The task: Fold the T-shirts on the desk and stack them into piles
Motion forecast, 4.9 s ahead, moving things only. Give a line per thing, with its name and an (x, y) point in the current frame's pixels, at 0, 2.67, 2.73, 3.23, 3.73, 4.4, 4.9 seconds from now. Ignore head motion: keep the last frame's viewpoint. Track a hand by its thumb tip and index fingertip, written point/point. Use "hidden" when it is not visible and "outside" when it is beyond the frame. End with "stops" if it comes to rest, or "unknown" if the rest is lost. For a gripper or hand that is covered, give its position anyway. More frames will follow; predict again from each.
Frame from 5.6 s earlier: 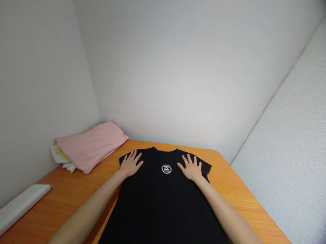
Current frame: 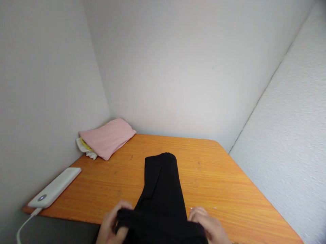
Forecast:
black T-shirt with white logo: (162, 200) (273, 217) stops
pink T-shirt: (108, 138) (139, 175) (141, 184) (137, 185) (134, 190) (150, 199) hidden
right hand: (191, 223)/(186, 230) (176, 203)/(174, 190) (169, 206)/(169, 191) (161, 206)/(161, 193) (150, 207)/(156, 200) (216, 167)/(213, 164) unknown

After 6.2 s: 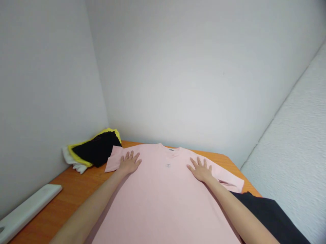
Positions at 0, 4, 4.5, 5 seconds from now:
pink T-shirt: (168, 193) (149, 223) (148, 205) (154, 194)
right hand: (188, 166)/(191, 159) (138, 163)/(142, 159) (130, 163)/(130, 159) (165, 166)/(170, 156)

